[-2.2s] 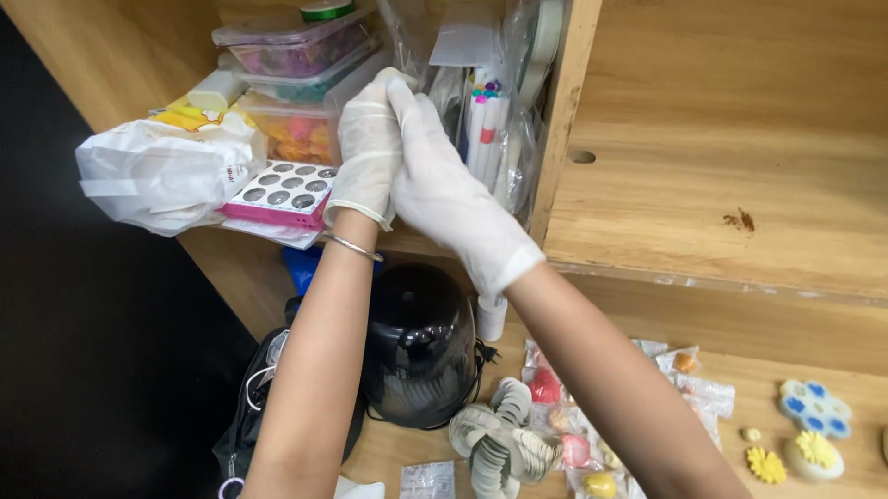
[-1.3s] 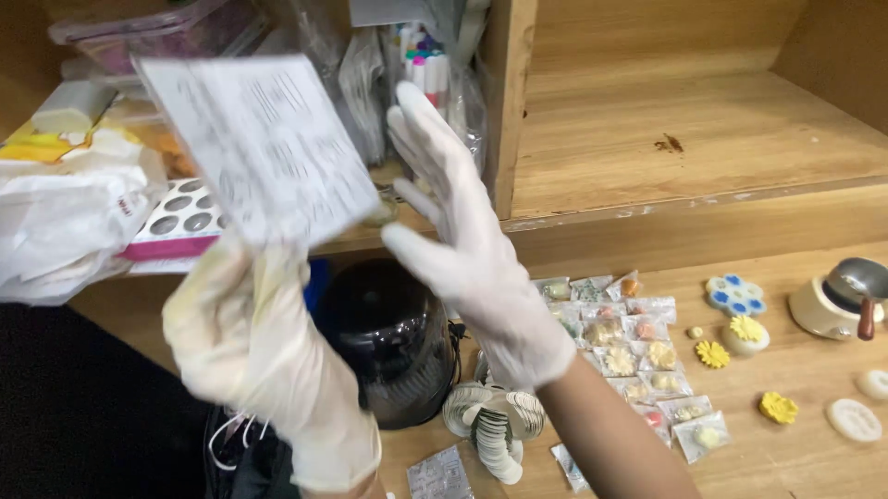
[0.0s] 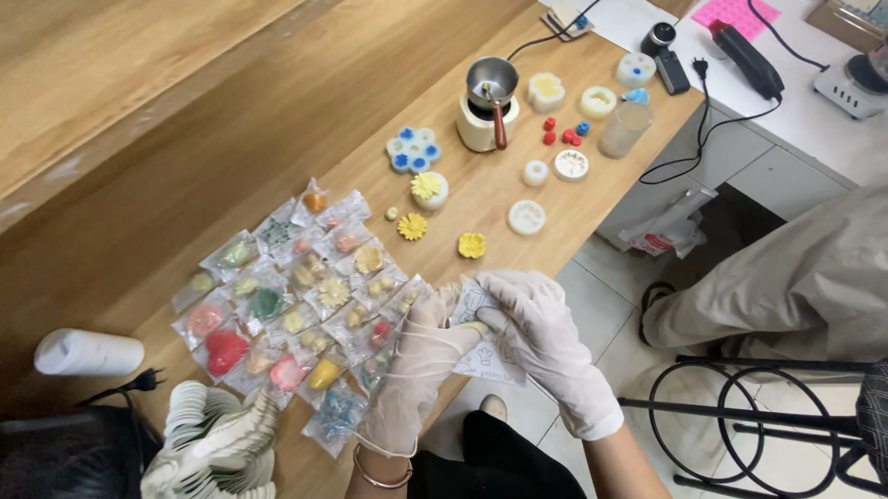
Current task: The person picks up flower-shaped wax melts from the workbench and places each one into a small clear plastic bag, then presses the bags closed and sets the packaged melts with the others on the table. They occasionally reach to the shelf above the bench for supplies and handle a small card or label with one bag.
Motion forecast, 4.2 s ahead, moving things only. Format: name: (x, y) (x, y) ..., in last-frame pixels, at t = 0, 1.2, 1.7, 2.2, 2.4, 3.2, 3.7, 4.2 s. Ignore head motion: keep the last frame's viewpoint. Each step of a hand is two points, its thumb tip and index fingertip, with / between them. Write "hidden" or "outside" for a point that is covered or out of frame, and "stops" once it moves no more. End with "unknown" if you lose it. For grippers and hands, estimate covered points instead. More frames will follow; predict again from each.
yellow broad-petaled wax flower: (472, 245) (472, 245) (472, 245) (472, 245) (472, 245) (486, 175) (502, 152) (481, 179)
small clear printed plastic bag: (483, 333) (460, 314) (468, 297) (490, 271) (456, 301) (447, 297) (439, 295) (438, 297)
left hand: (479, 328)/(483, 295) (449, 285)/(455, 284) (468, 290)/(453, 268) (525, 306)/(492, 223) (493, 312)/(445, 275) (475, 317)/(422, 271) (467, 325)/(414, 268) (464, 320)/(413, 270)
right hand: (484, 323)/(482, 283) (464, 340)/(455, 298) (469, 322)/(453, 303) (528, 289)/(510, 285) (482, 206)/(473, 212) (482, 196)/(478, 151) (524, 148)/(484, 145) (508, 165)/(458, 185)

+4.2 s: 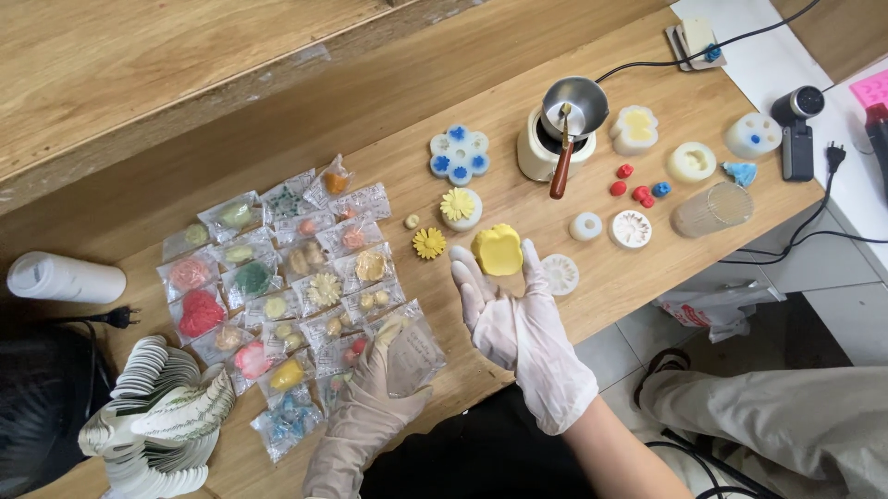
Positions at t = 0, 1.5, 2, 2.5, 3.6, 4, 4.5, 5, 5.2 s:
yellow broad-petaled wax flower: (498, 249) (503, 250) (507, 273) (510, 277) (541, 267) (512, 263) (517, 262) (512, 284) (494, 291)
small clear printed plastic bag: (413, 356) (438, 366) (424, 367) (428, 368) (417, 362) (419, 359) (424, 357) (430, 338) (436, 332)
left hand: (432, 392)/(398, 316) (447, 400)/(418, 323) (434, 402)/(404, 327) (438, 402)/(408, 331) (431, 400)/(406, 323) (433, 399)/(404, 322) (435, 393)/(403, 319) (457, 376)/(402, 291) (468, 370)/(402, 282)
right hand: (535, 244)/(469, 249) (556, 239)/(497, 206) (501, 300)/(520, 220) (485, 305)/(561, 231) (551, 243)/(507, 225) (564, 229)/(486, 211) (543, 288)/(521, 208) (522, 276)/(507, 244) (495, 310)/(502, 260)

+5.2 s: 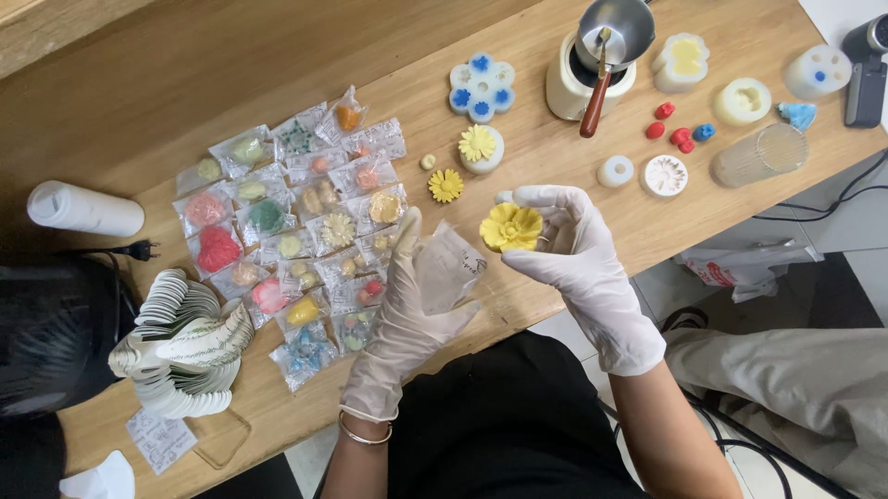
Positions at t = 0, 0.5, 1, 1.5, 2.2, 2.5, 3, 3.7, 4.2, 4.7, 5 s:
yellow broad-petaled wax flower: (511, 227) (491, 239) (486, 266) (501, 272) (484, 301) (451, 309) (428, 314) (432, 319) (459, 308) (417, 331) (420, 368)
small clear printed plastic bag: (447, 270) (467, 270) (482, 274) (477, 288) (477, 304) (459, 300) (436, 299) (440, 306) (464, 290) (421, 319) (424, 356)
left hand: (478, 310)/(411, 216) (478, 309)/(432, 213) (484, 312)/(445, 219) (457, 288)/(456, 265) (469, 301)/(481, 286) (469, 297)/(469, 281) (378, 286)/(437, 266) (428, 278)/(443, 277) (415, 287)/(436, 253) (384, 290)/(412, 274) (407, 318)/(426, 305)
right hand: (510, 248)/(522, 194) (499, 266)/(496, 206) (500, 258)/(488, 221) (518, 258)/(516, 242) (516, 279)/(521, 261) (512, 276)/(497, 260) (498, 284)/(498, 242) (549, 241)/(565, 199) (501, 276)/(511, 226) (478, 283)/(506, 213) (465, 349)/(498, 273)

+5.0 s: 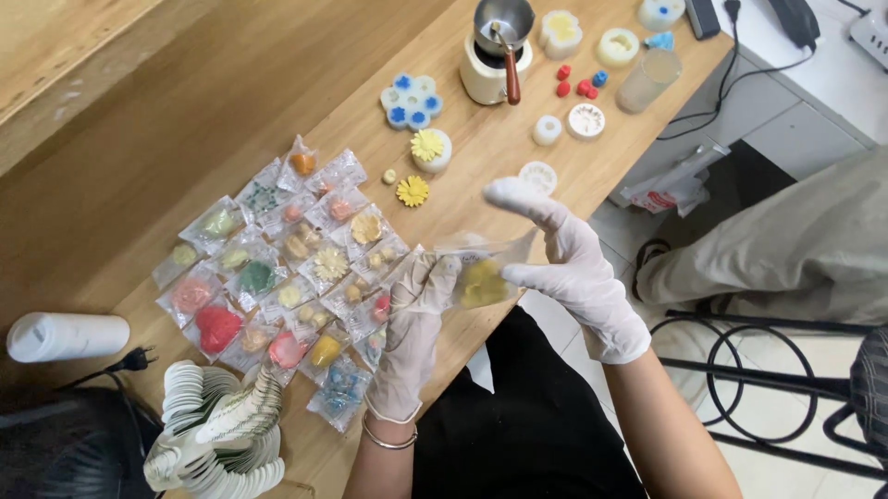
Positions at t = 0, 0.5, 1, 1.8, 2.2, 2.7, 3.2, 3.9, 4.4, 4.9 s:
yellow broad-petaled wax flower: (481, 283) (594, 213) (701, 136) (612, 197) (550, 250) (479, 287) (454, 299) (441, 322) stops
small clear printed plastic bag: (481, 272) (590, 196) (701, 120) (608, 193) (546, 252) (478, 288) (450, 301) (440, 323) stops
left hand: (448, 265)/(457, 254) (509, 246)/(455, 194) (616, 220)/(587, 172) (572, 251)/(553, 224) (520, 283)/(495, 272) (404, 347)/(393, 338) (408, 376)/(402, 367) (419, 364)/(367, 357) outside unknown
right hand: (509, 263)/(511, 194) (586, 215)/(577, 212) (616, 180)/(599, 180) (567, 219)/(561, 217) (530, 245)/(510, 255) (491, 279)/(479, 275) (464, 295)/(478, 266) (494, 317)/(487, 299) unknown

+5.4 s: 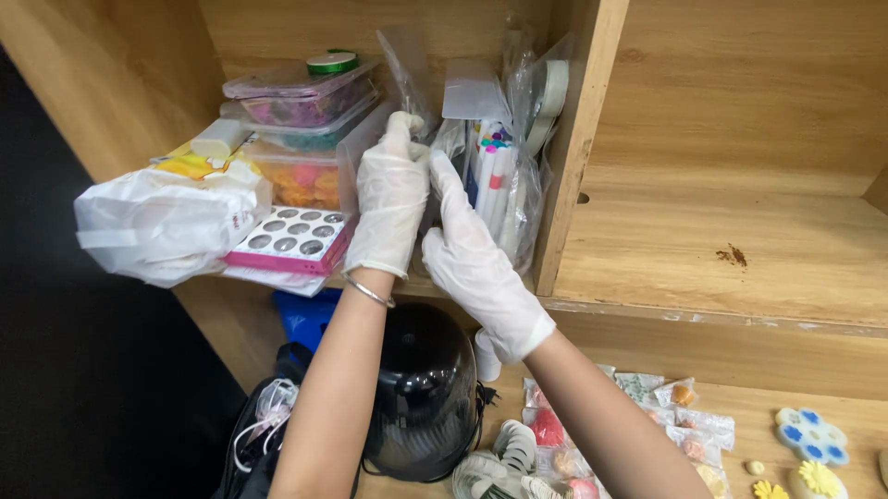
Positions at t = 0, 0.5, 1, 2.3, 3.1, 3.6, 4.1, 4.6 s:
small clear printed plastic bag: (407, 86) (414, 187) (548, 400) outside outside outside outside outside
left hand: (426, 152)/(417, 123) (391, 225)/(357, 195) (544, 450)/(511, 366) outside outside outside outside/(684, 481) outside
right hand: (440, 233)/(436, 153) (424, 268)/(460, 179) (588, 449)/(599, 432) outside outside outside outside outside

